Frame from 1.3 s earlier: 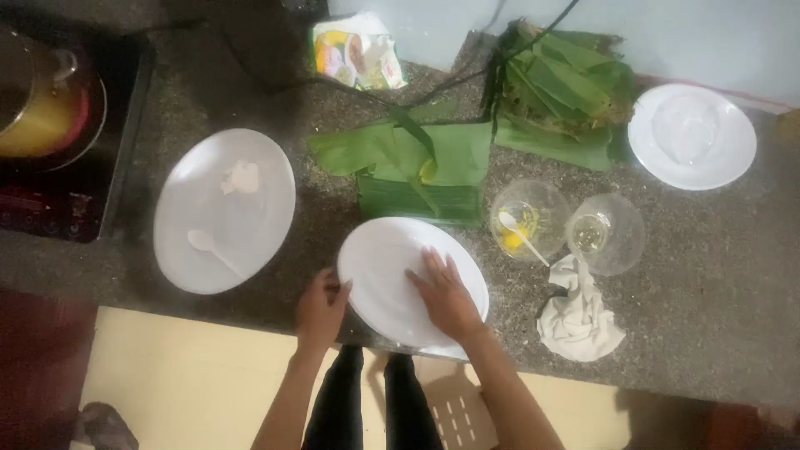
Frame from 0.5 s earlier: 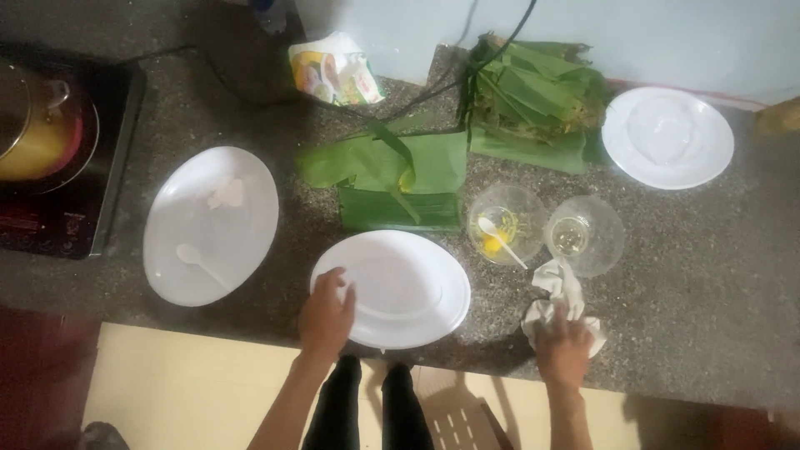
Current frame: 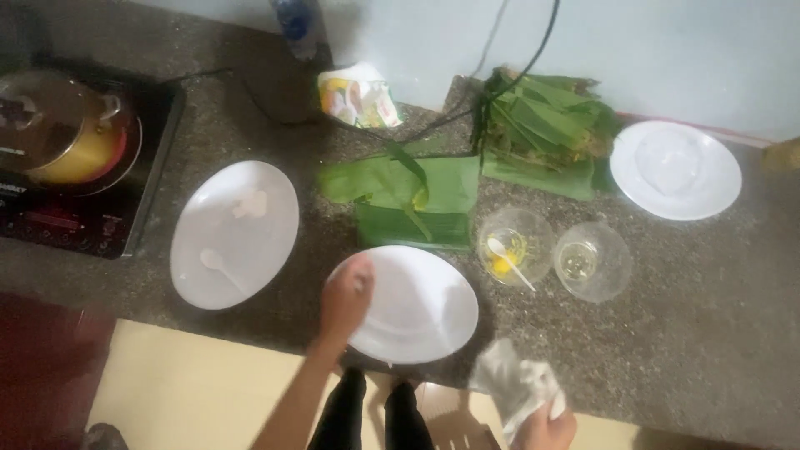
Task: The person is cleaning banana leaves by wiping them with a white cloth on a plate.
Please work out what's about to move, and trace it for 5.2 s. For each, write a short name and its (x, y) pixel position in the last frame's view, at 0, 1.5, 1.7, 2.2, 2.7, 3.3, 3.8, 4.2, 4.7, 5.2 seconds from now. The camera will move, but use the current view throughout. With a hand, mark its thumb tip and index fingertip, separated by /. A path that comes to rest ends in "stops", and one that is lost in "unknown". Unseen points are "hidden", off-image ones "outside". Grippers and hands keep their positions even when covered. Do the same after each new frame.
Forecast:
white cloth: (519, 385) (431, 320) (363, 295) (403, 289) (453, 314) (423, 303) (420, 311) (381, 303) (440, 312) (482, 327)
small banana leaf piece: (358, 180) (387, 297) (407, 290) (381, 300) (376, 284) (396, 278) (385, 299) (400, 301) (384, 301) (393, 320)
left hand: (367, 269)/(366, 257) (370, 302)/(369, 291) (359, 296)/(361, 297) (371, 300)/(367, 290) (391, 327)/(392, 315) (374, 302)/(364, 280) (368, 308)/(372, 284) (363, 307)/(359, 278) (359, 302)/(363, 292) (361, 310)/(366, 306)
right hand: (545, 381)/(535, 387) (421, 311)/(453, 306) (369, 305)/(368, 288) (416, 293)/(407, 280) (471, 319)/(469, 295) (440, 318)/(427, 294) (444, 319)/(428, 300) (386, 307)/(384, 297) (459, 320)/(450, 301) (493, 326)/(495, 314)

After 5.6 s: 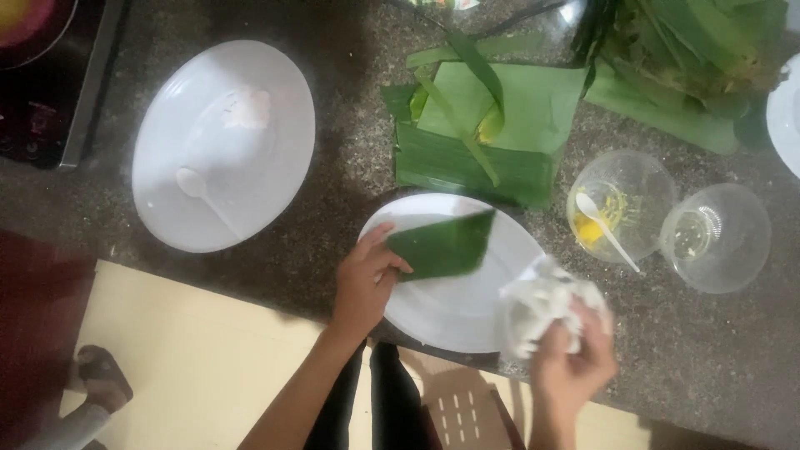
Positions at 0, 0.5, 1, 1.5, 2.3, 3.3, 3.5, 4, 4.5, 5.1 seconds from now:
white cloth: (548, 312) (422, 252) (502, 271) (485, 266) (442, 259) (557, 325) (461, 258) (543, 280) (519, 315) (451, 261)
small banana leaf piece: (440, 246) (483, 270) (444, 268) (442, 271) (491, 270) (462, 258) (442, 254) (455, 258) (420, 269) (430, 265)
left hand: (389, 266)/(406, 273) (406, 268)/(405, 257) (410, 259)/(403, 254) (410, 261)/(406, 259) (413, 264)/(413, 255) (404, 258)/(416, 266) (423, 265)/(418, 262) (413, 265)/(425, 242) (394, 296)/(385, 293) (419, 283)/(421, 259)
right hand: (559, 325)/(562, 295) (413, 271)/(417, 249) (468, 297)/(467, 267) (463, 276)/(480, 255) (450, 288)/(435, 262) (561, 342)/(574, 310) (463, 271)/(472, 245) (536, 293)/(553, 273) (513, 311)/(521, 316) (443, 285)/(445, 257)

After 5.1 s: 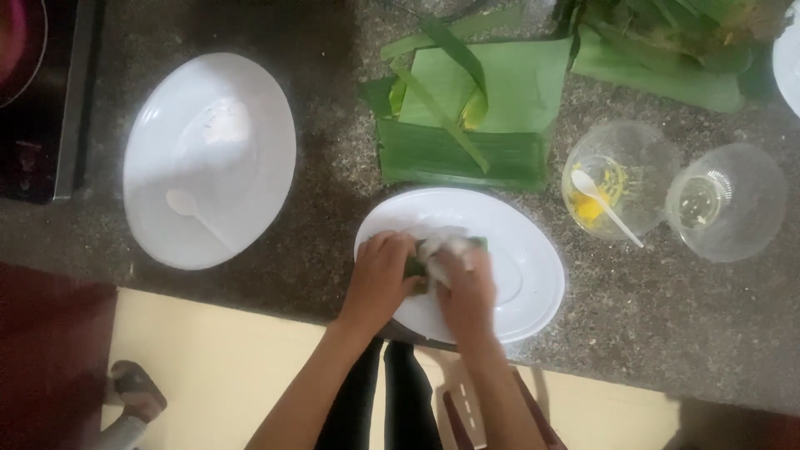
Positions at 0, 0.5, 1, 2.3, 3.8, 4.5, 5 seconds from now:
white cloth: (448, 254) (542, 299) (437, 265) (488, 259) (481, 251) (511, 263) (530, 338)
small banana leaf piece: (425, 260) (460, 265) (449, 249) (446, 249) hidden (385, 78) (385, 78)
large banana leaf piece: (492, 87) (492, 87) (492, 87) (492, 87) (506, 98) (432, 227) (455, 259)
left hand: (416, 279)/(414, 255) (424, 256)/(429, 257) (417, 298)/(420, 284) (429, 266)/(429, 231) (415, 79)/(453, 68) (366, 260)/(345, 246) (383, 306)/(374, 282)
right hand: (442, 278)/(440, 251) (548, 303)/(548, 289) (430, 283)/(437, 249) (508, 258)/(524, 250) (478, 251)/(499, 249) (506, 278)/(518, 245) (507, 332)/(522, 279)

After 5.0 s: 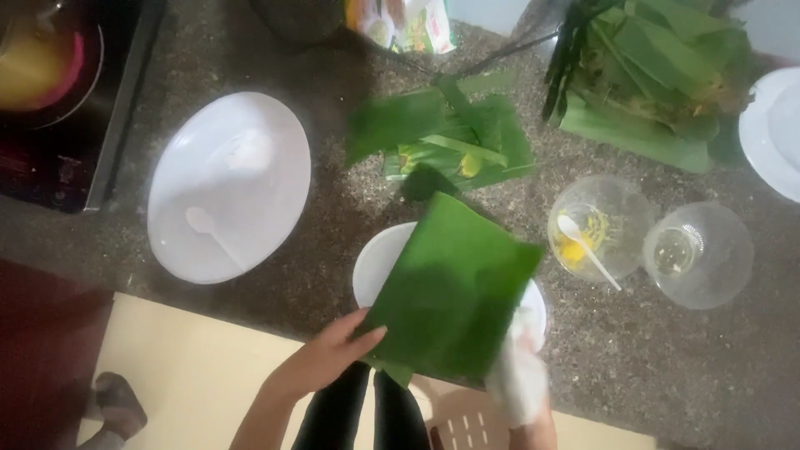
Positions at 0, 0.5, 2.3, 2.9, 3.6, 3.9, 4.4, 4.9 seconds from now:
white cloth: (519, 373) (502, 357) (486, 382) (489, 381) (432, 395) (467, 370) (498, 307) (452, 299)
large banana leaf piece: (450, 290) (454, 277) (446, 287) (430, 290) (449, 300) (428, 275) (412, 247) (442, 257)
empty white oval plate: (448, 299) (448, 299) (448, 299) (448, 299) (448, 299) (448, 299) (443, 266) (440, 261)
left hand: (382, 330)/(373, 307) (394, 332)/(387, 282) (399, 313)/(424, 296) (401, 313)/(406, 283) (410, 303)/(386, 276) (385, 275)/(350, 258) (375, 253)/(347, 233) (406, 263)/(379, 236)
right hand: (497, 365)/(514, 313) (509, 321)/(494, 319) (472, 344)/(478, 337) (490, 349)/(483, 335) (455, 361)/(442, 338) (485, 343)/(473, 329) (530, 284)/(513, 275) (448, 281)/(460, 287)

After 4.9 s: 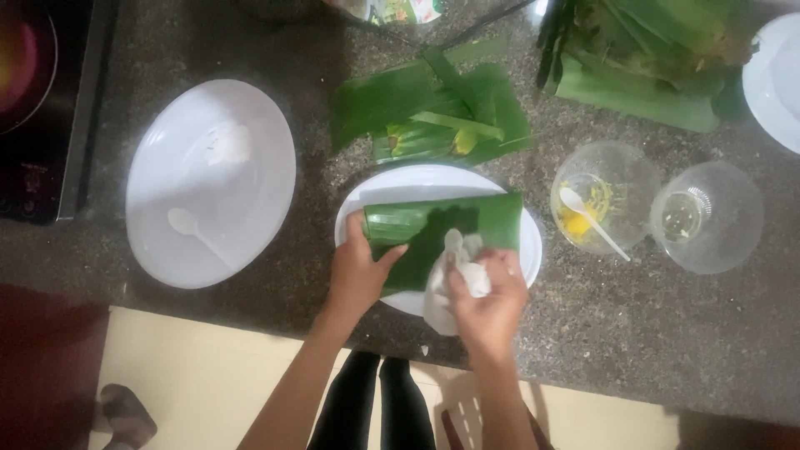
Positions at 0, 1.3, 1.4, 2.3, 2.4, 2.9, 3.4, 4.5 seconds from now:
white cloth: (455, 280) (490, 218) (514, 225) (585, 272) (578, 280) (371, 224) (489, 186) (524, 233)
large banana leaf piece: (441, 238) (436, 229) (434, 229) (433, 226) (419, 221) (426, 217) (401, 222) (376, 215)
empty white oval plate: (439, 240) (439, 240) (439, 240) (403, 219) (405, 211) stops
left hand: (403, 247)/(373, 220) (400, 233)/(377, 205) (400, 233)/(376, 203) (332, 253)/(356, 233) (321, 251)/(361, 239) (345, 239)/(367, 234) (352, 247)/(368, 234) (308, 235)/(329, 234)
right hand: (449, 262)/(462, 267) (473, 229)/(472, 193) (485, 227)/(489, 190) (599, 238)/(658, 237) (630, 251)/(664, 253) (357, 237)/(342, 207) (400, 234)/(396, 201) (541, 238)/(535, 228)

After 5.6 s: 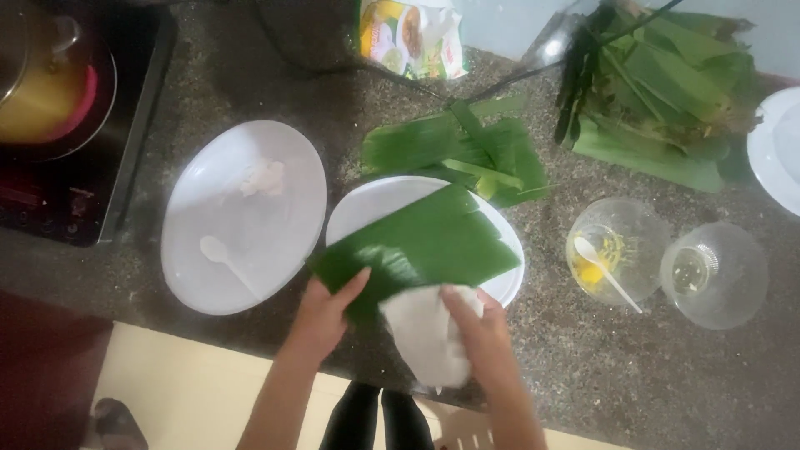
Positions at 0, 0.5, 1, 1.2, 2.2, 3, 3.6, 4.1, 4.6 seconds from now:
white cloth: (431, 331) (413, 261) (495, 237) (526, 225) (629, 299) (434, 229) (559, 268) (516, 365) (526, 374)
large banana leaf piece: (419, 250) (405, 259) (404, 266) (410, 261) (431, 279) (421, 255) (424, 253) (438, 255) (432, 235)
left hand: (367, 274)/(356, 260) (371, 260)/(335, 256) (369, 260)/(351, 237) (365, 259)/(347, 236) (346, 284)/(385, 273) (372, 284)/(394, 273) (355, 290)/(395, 261) (418, 248)/(414, 210) (395, 280)/(404, 282)
right hand: (450, 294)/(449, 298) (421, 279)/(426, 255) (479, 265)/(476, 233) (520, 253)/(515, 226) (667, 327)/(684, 315) (429, 269)/(417, 237) (578, 298)/(569, 286) (553, 370)/(539, 360) (563, 382)/(553, 365)

